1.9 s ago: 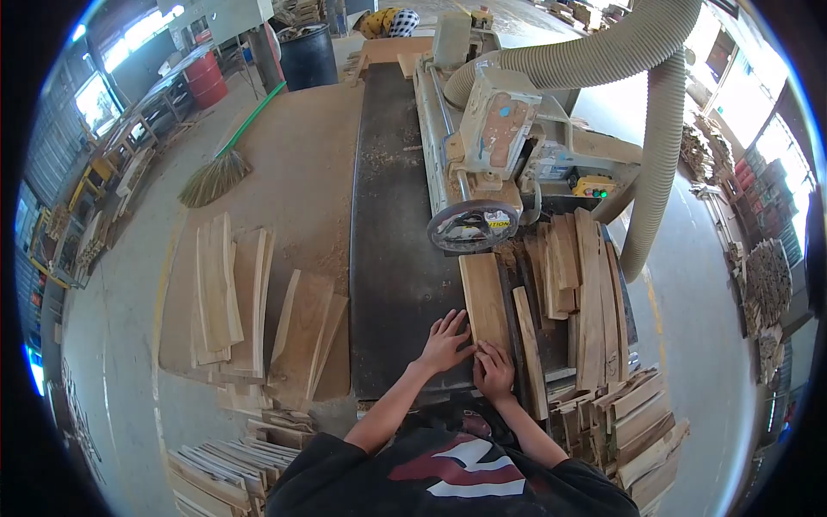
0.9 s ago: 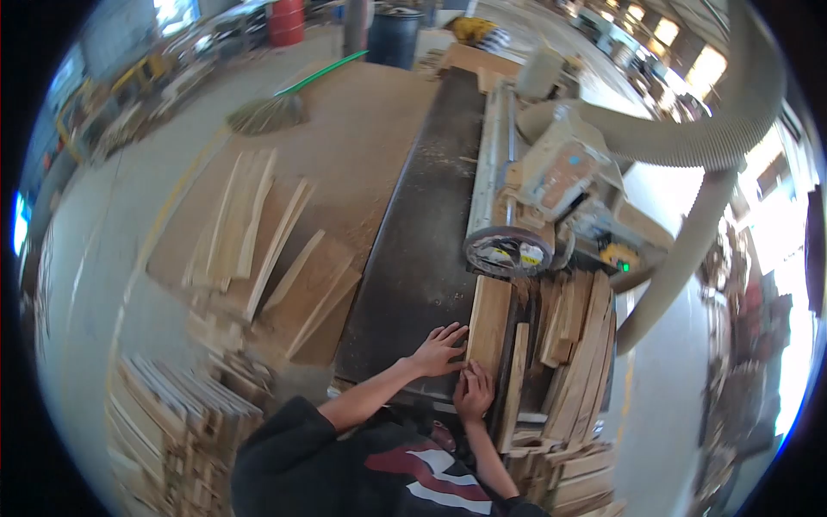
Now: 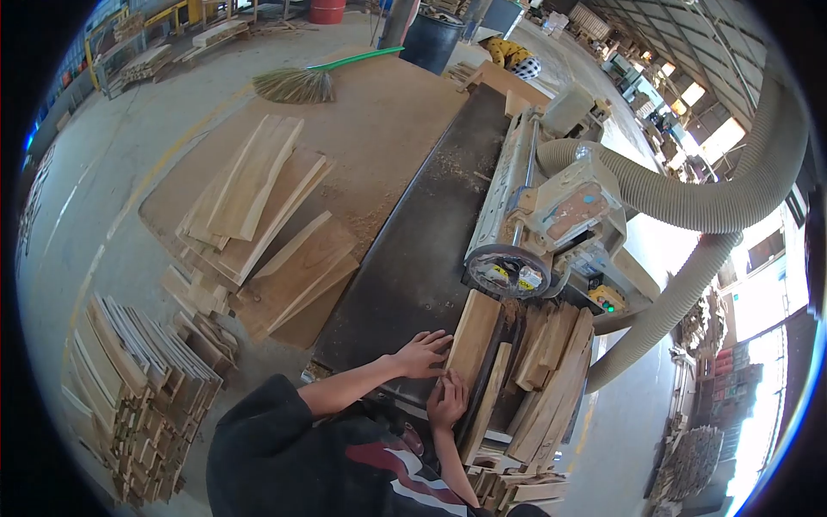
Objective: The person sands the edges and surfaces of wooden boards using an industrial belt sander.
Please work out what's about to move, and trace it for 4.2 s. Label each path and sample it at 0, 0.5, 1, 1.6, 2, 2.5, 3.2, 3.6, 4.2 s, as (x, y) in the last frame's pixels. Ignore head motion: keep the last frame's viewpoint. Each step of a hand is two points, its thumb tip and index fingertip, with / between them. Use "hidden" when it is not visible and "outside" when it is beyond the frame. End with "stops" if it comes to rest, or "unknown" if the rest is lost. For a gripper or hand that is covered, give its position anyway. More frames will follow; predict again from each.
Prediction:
narrow wooden board: (472, 339) (475, 338) (473, 346) (478, 330) (483, 315) (481, 296) hidden hidden hidden
wooden board with pale edge: (297, 271) (297, 271) (297, 271) (297, 271) (297, 271) (297, 271) (387, 319) (449, 352) (478, 321)
right hand: (442, 383)/(445, 378) (443, 383)/(447, 378) (454, 389)/(458, 385) (462, 374)/(439, 385) (478, 330)/(467, 341) (487, 293)/(476, 301) (438, 358)/(435, 360) (422, 414)/(420, 428) (473, 354)/(457, 362)

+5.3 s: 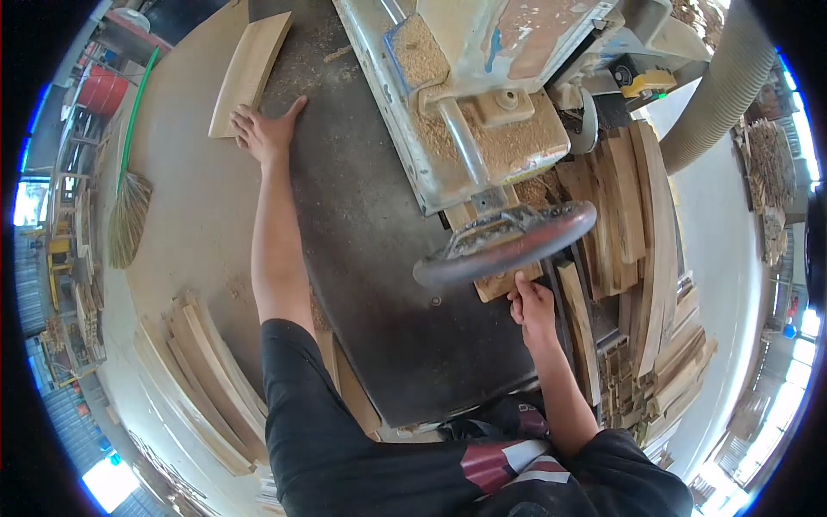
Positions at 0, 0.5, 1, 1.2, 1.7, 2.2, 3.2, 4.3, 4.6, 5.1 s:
wooden board with pale edge: (495, 248) (526, 253) hidden hidden hidden hidden hidden hidden hidden hidden
wide smooth wooden board: (249, 74) (310, 112) (482, 429) (492, 444) (530, 395) (529, 357) hidden hidden hidden hidden
brown grained wooden board: (328, 355) (328, 355) (328, 355) (328, 355) (328, 355) (328, 355) (328, 355) (476, 302) (488, 286) (485, 237)
left hand: (305, 102)/(238, 107) (355, 153)/(310, 135) (494, 387)/(482, 362) (479, 410)/(448, 391) (500, 391)/(461, 359) (493, 344)/(460, 304) (368, 391)/(340, 379) (485, 418)/(482, 392) (499, 404)/(505, 377) (492, 345)/(496, 309)
right hand: (520, 272)/(513, 297) (508, 232)/(497, 256) (461, 328)/(471, 306) (490, 375)/(505, 362) (535, 370)/(521, 384) (538, 317)/(523, 334) (487, 244)/(487, 216) (518, 385)/(525, 388) (532, 382)/(521, 398) (537, 314)/(524, 333)

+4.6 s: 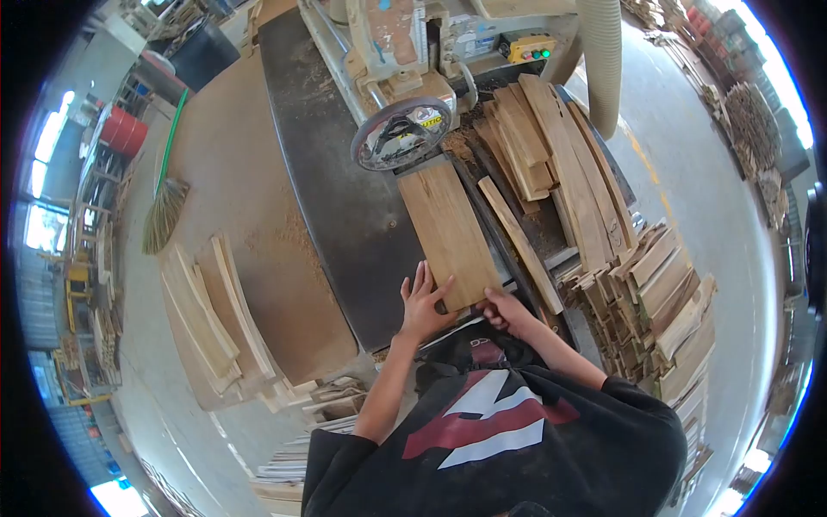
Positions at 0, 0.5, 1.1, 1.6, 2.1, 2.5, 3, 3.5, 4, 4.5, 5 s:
wooden board with pale edge: hidden hidden hidden hidden (189, 164) (189, 164) (266, 89) (289, 125) (429, 200) (382, 218) (379, 173)
brown grained wooden board: (448, 235) (436, 192) (427, 180) (415, 165) hidden hidden hidden hidden hidden hidden hidden
left hand: (456, 314)/(453, 278) (437, 251)/(432, 216) (422, 221)/(405, 189) (435, 267)/(425, 265) (288, 316)/(273, 314) (322, 226)/(302, 217) (328, 125)/(292, 117) (369, 201)/(358, 186) (479, 291)/(479, 278) (460, 238)/(462, 225) (449, 213)/(447, 195)
right hand: (484, 291)/(480, 312) (470, 222)/(463, 240) (454, 193)/(448, 212) (429, 159)/(424, 174) (433, 246)/(431, 226) (445, 262)/(445, 244) (442, 263)/(444, 244) (441, 257)/(446, 257) (482, 271)/(482, 294) (470, 214)/(465, 233) (463, 191)/(449, 203)

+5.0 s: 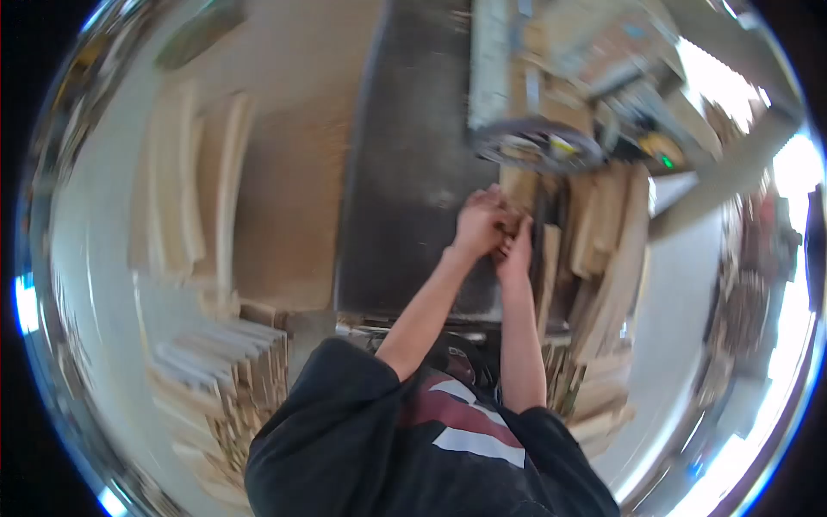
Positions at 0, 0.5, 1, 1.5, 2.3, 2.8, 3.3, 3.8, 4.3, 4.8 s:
wooden board with pale edge: (518, 187) (553, 186) hidden hidden hidden hidden hidden hidden hidden hidden
brown grained wooden board: hidden hidden hidden hidden outside outside outside outside outside (458, 88)
long pale wooden board: (174, 174) (174, 174) (174, 174) (278, 185) (494, 245) (509, 204) (511, 188) hidden hidden hidden
left hand: (504, 232)/(515, 216) (515, 176)/(506, 181) (213, 212)/(165, 202) (289, 271)/(269, 245) (487, 307)/(482, 270) (507, 251)/(492, 243) (473, 147)/(466, 143) outside (441, 24)/outside (454, 192)/(423, 146)
right hand: (528, 221)/(509, 221) (525, 234)/(504, 232) (512, 232)/(500, 232) (500, 248)/(487, 247) (493, 315)/(478, 336) (516, 259)/(498, 275) (523, 194)/(508, 208) (484, 189)/(491, 197) (480, 195)/(482, 195) (489, 213)/(485, 213)

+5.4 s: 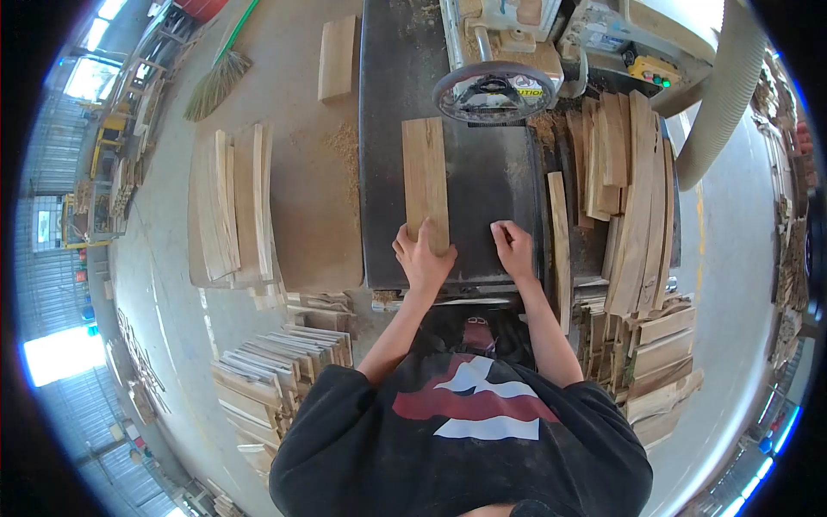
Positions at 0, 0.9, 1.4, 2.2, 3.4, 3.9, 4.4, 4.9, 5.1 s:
brown grained wooden board: (425, 185) (451, 218) (446, 230) (477, 223) (483, 216) (519, 199) (523, 142) (516, 123) (516, 119)
thin wooden strip: (560, 249) (560, 249) (560, 249) (499, 184) (512, 192) (522, 186) stops
left hand: (450, 247)/(427, 220) (432, 257)/(455, 252) (429, 260)/(461, 250) (468, 301)/(434, 245) (471, 272)/(455, 238) (492, 286)/(501, 239) (490, 205)/(497, 159) (491, 184)/(474, 167) (490, 174)/(468, 165)
right hand: (495, 226)/(494, 228) (458, 317)/(452, 296) (528, 264)/(535, 252) (521, 221)/(528, 201) (532, 231)/(528, 214) (527, 225)/(537, 201) (533, 229)/(533, 196) (529, 227)/(531, 192) (524, 227)/(531, 192)

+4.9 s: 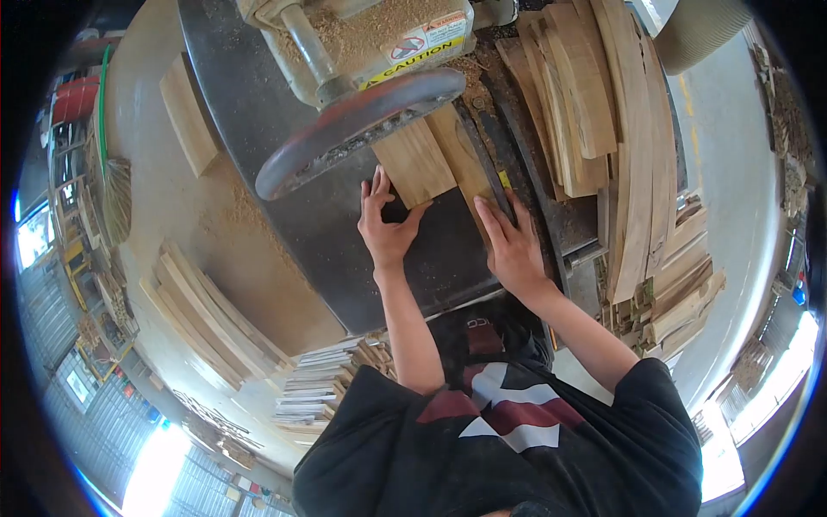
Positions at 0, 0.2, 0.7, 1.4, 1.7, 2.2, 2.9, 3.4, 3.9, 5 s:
wide smooth wooden board: (190, 115) (190, 115) (190, 115) (190, 112) (200, 125) (274, 251) (358, 291) (377, 275) (443, 239) (424, 111)
brown grained wooden board: (412, 160) (409, 154) (373, 122) hidden hidden hidden hidden hidden hidden hidden
thin wooden strip: (468, 174) (466, 173) (464, 167) (470, 168) (465, 168) (494, 200) (539, 196) (539, 213) stops
left hand: (424, 198)/(392, 195) (418, 186)/(384, 194) (383, 132)/(359, 149) (221, 146)/(189, 156) (210, 180)/(201, 174) (288, 330)/(294, 292) (339, 373)/(377, 332) (437, 366)/(392, 312) (450, 330)/(452, 297) (415, 185)/(394, 167)
right hand: (492, 235)/(481, 200) (485, 240)/(480, 200) (487, 243)/(482, 207) (472, 239)/(472, 213) (456, 247)/(458, 224) (491, 299)/(491, 295) (536, 289)/(547, 282) (418, 350)/(434, 339) (479, 305)/(499, 306) (439, 139)/(431, 160)

